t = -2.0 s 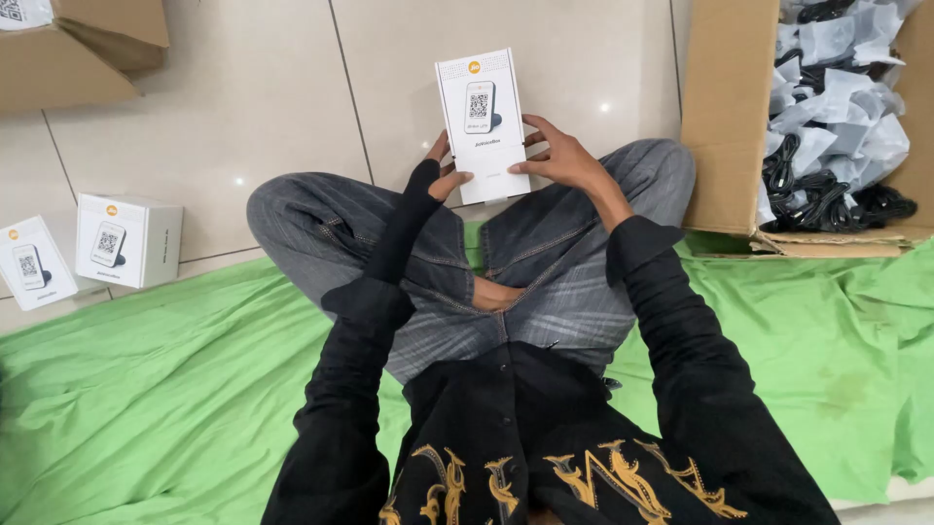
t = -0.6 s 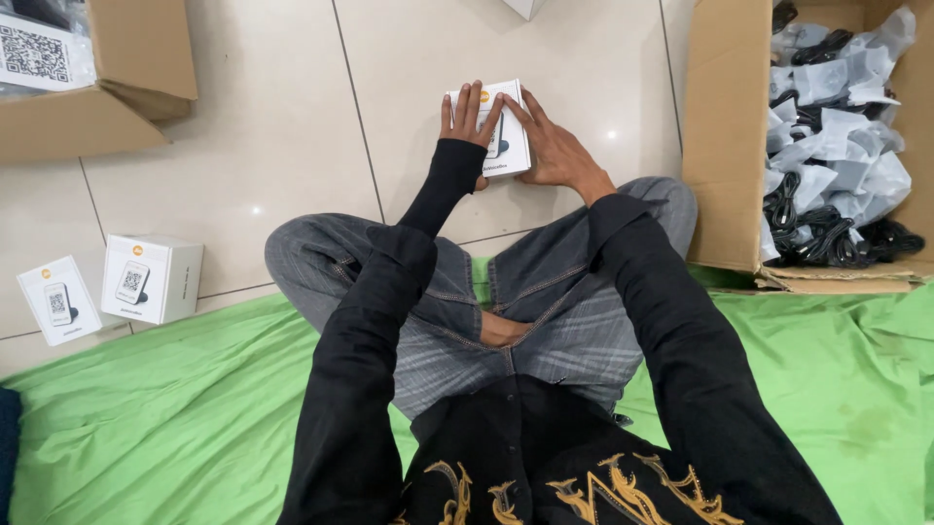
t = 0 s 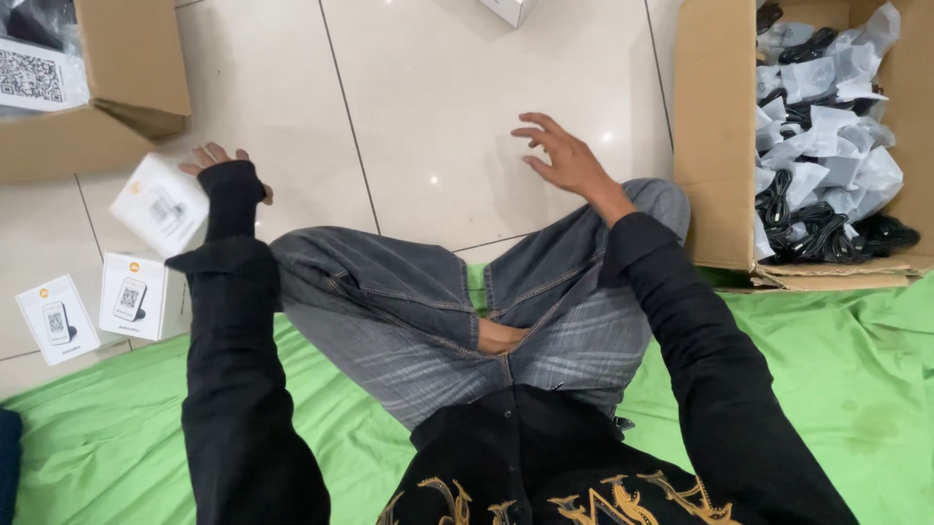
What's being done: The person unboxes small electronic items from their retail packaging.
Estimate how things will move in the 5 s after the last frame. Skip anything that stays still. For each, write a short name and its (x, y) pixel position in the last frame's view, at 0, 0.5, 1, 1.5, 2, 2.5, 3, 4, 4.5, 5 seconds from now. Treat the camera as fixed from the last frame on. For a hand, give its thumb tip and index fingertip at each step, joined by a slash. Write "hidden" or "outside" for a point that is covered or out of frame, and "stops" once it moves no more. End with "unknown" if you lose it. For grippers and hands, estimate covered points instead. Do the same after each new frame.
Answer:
white retail box with QR picture: (159, 206) (4, 230) stops
white retail box with QR picture: (506, 9) outside outside (455, 140) (471, 172) (481, 174) (479, 180) (464, 150) (474, 157) (469, 178)
left hand: (274, 208)/(241, 153) outside (481, 32)/outside (444, 193)/(472, 124) (501, 218)/(463, 139) (496, 222)/(492, 154) (495, 245)/(504, 175) (429, 115)/(441, 85) (385, 1)/outside (479, 210)/(471, 154)
right hand: (525, 162)/(512, 133) outside (505, 18)/outside (522, 174)/(519, 159) (515, 190)/(516, 173) (518, 196)/(520, 191) (514, 212)/(519, 210) (481, 196)/(473, 151) (496, 227)/(493, 218) (494, 229)/(492, 218)

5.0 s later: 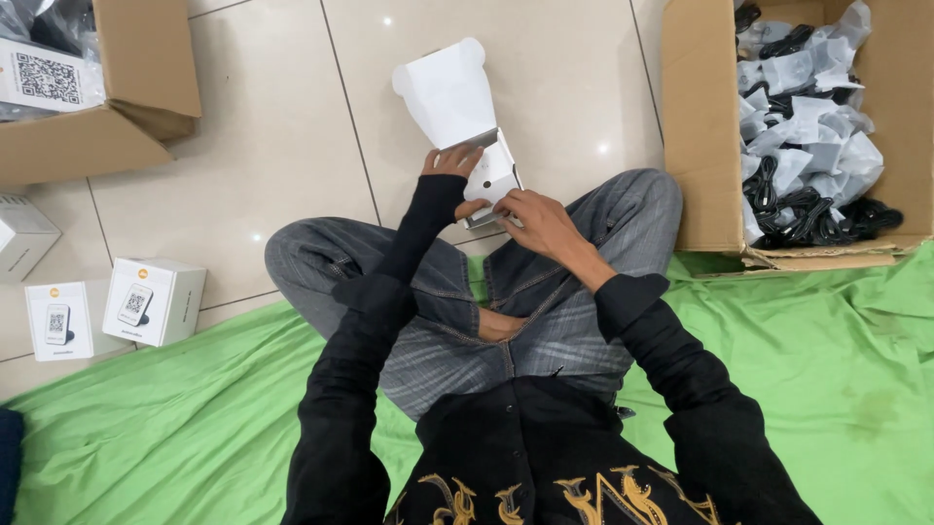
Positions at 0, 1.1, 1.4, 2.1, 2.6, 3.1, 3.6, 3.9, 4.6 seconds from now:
white retail box with QR picture: (476, 175) (479, 177) (487, 174) (498, 197) (498, 197) (498, 197) (498, 197) (498, 197) (491, 186)
white cardboard insert: (486, 176) (595, 111) stops
coiled black cable: hidden hidden hidden hidden outside (911, 205) (498, 224) (498, 226) (506, 217)
adapter in translucent bag: hidden hidden hidden hidden (896, 161) (661, 210) (449, 199) (472, 190) (498, 196)
left hand: (487, 204)/(477, 151) (484, 191)/(475, 131) (511, 198)/(508, 128) (841, 190)/(890, 162) (831, 185)/(867, 148) (642, 220)/(644, 180) (453, 209)/(442, 188) (476, 201)/(444, 167) (463, 188)/(471, 139)
right hand: (502, 222)/(500, 212) (508, 226)/(510, 222) (539, 224)/(538, 211) (872, 232)/(892, 223) (867, 232)/(886, 226) (781, 194)/(801, 187) (503, 198)/(496, 190) (496, 202)/(498, 184) (499, 213)/(493, 184)

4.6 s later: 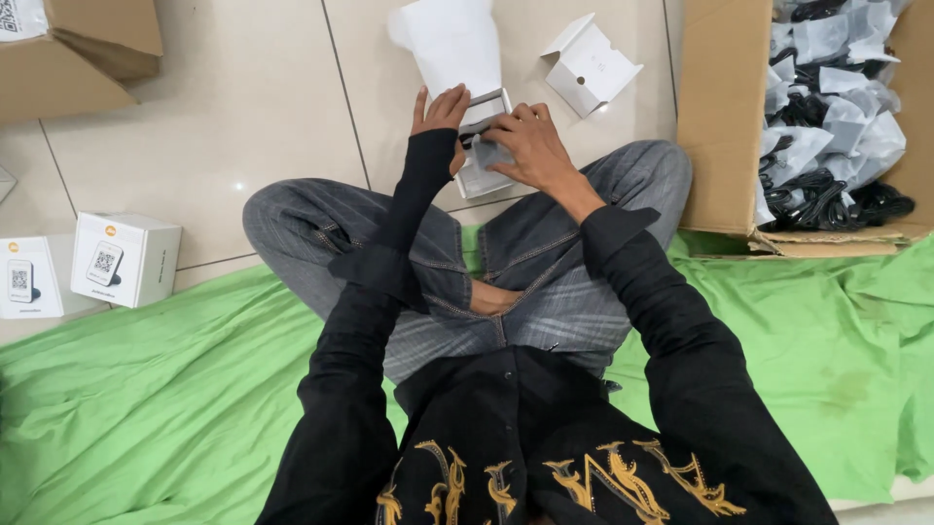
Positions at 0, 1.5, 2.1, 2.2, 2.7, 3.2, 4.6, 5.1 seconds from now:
white cardboard insert: (590, 66) (590, 66) (576, 68) (538, 73) (483, 109) (481, 110) (488, 150) (488, 150)
adapter in translucent bag: (489, 149) (484, 127) (484, 127) (484, 127) hidden hidden hidden hidden
left hand: (453, 144)/(463, 91) (475, 145)/(478, 84) (457, 133)/(440, 69) (453, 134)/(431, 57) (455, 145)/(441, 79) (465, 144)/(417, 74) (451, 118)/(448, 99) (433, 112)/(445, 102)
right hand: (489, 170)/(484, 139) (525, 125)/(522, 104) (588, 94)/(627, 27) (569, 106)/(606, 19) (521, 142)/(507, 69) (512, 141)/(502, 63) (517, 113)/(511, 85) (531, 118)/(519, 97)

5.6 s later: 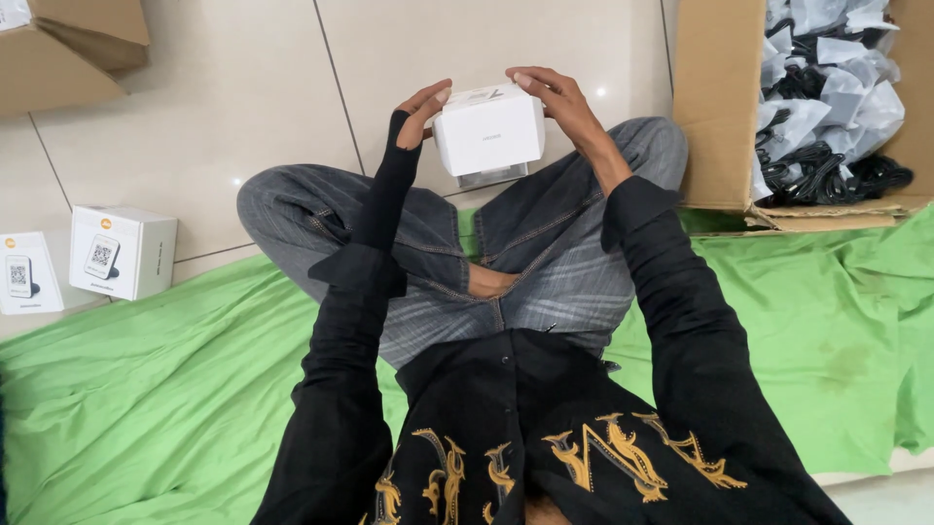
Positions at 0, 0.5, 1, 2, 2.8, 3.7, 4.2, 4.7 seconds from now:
white retail box with QR picture: (489, 134) (488, 134) (489, 141) (474, 104) (476, 117) (474, 73) (379, 90) (28, 154)
left hand: (443, 94)/(448, 81) (443, 96)/(447, 76) (461, 127)/(445, 78) (442, 132)/(417, 102) (448, 162)/(430, 120) (473, 125)/(480, 28) (427, 136)/(427, 86) (240, 129)/(209, 95)
right hand: (520, 81)/(508, 74) (517, 85)/(509, 65) (508, 116)/(511, 64) (511, 117)/(520, 90) (508, 161)/(520, 113) (506, 138)/(491, 32) (486, 150)/(462, 119) (493, 129)/(477, 106)

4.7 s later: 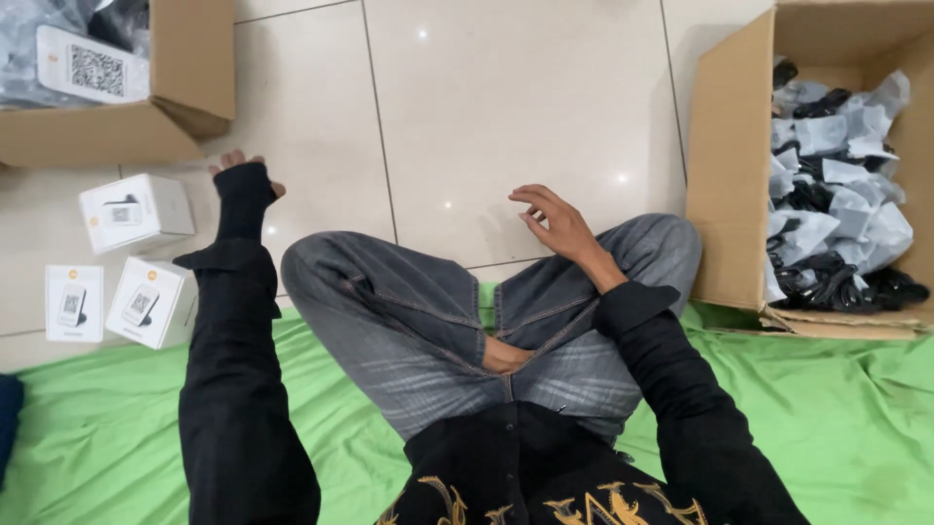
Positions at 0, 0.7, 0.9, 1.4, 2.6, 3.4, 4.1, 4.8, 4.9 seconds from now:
white retail box with QR picture: hidden outside outside (527, 70) (500, 187) (502, 193) (507, 186) (492, 175) (490, 173)
left hand: (284, 189)/(261, 157) outside outside (499, 54)/(465, 25) (476, 221)/(521, 155) (459, 224)/(532, 177) (484, 210)/(545, 174) (481, 182)/(483, 174) (471, 132)/(459, 113)
right hand: (523, 216)/(510, 195) outside outside (515, 158)/(518, 118) (527, 210)/(534, 202) (525, 226)/(536, 225) (529, 222)/(521, 221) (498, 242)/(504, 210) (498, 245)/(499, 214)

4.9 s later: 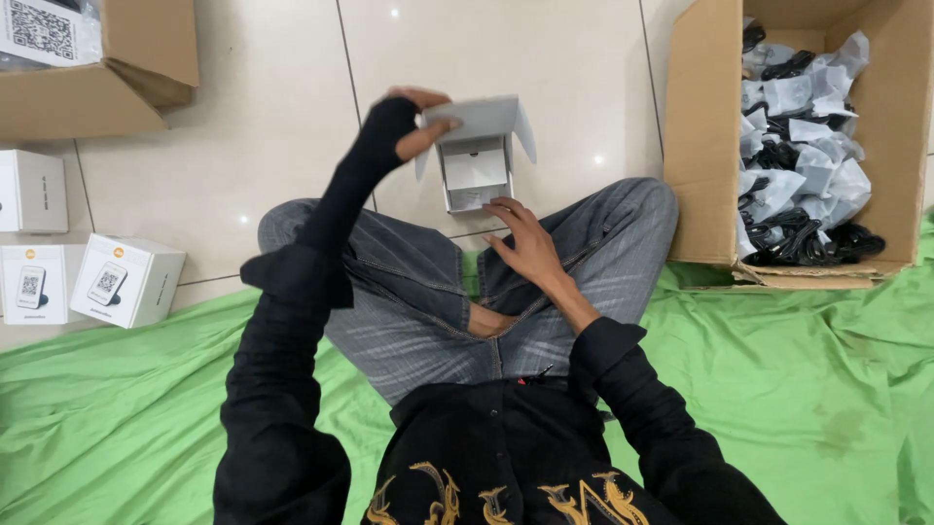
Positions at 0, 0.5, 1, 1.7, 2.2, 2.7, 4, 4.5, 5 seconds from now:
white retail box with QR picture: (476, 166) (473, 167) (476, 170) (475, 170) (494, 176) (512, 197) stops
white cardboard insert: (474, 160) (474, 160) (477, 169) (583, 101) (612, 132) stops
coiled black cable: hidden hidden hidden hidden hidden hidden (625, 164) (504, 185) (515, 177)
adapter in translucent bag: hidden hidden hidden hidden hidden hidden (508, 173) (452, 168) (480, 177)
left hand: (455, 123)/(443, 102) (452, 136)/(449, 103) (462, 195)/(455, 143) (468, 191)/(469, 115) (491, 190)/(500, 113) (815, 224)/(861, 199) (516, 178)/(504, 157) (453, 167)/(445, 147) (471, 177)/(465, 167)
right hand: (486, 238)/(486, 206) (493, 205)/(493, 188) (502, 191)/(481, 145) (582, 137)/(614, 86) (628, 165)/(644, 129) (922, 233)/outside (639, 177)/(649, 163) (514, 189)/(513, 178) (513, 180)/(509, 163)

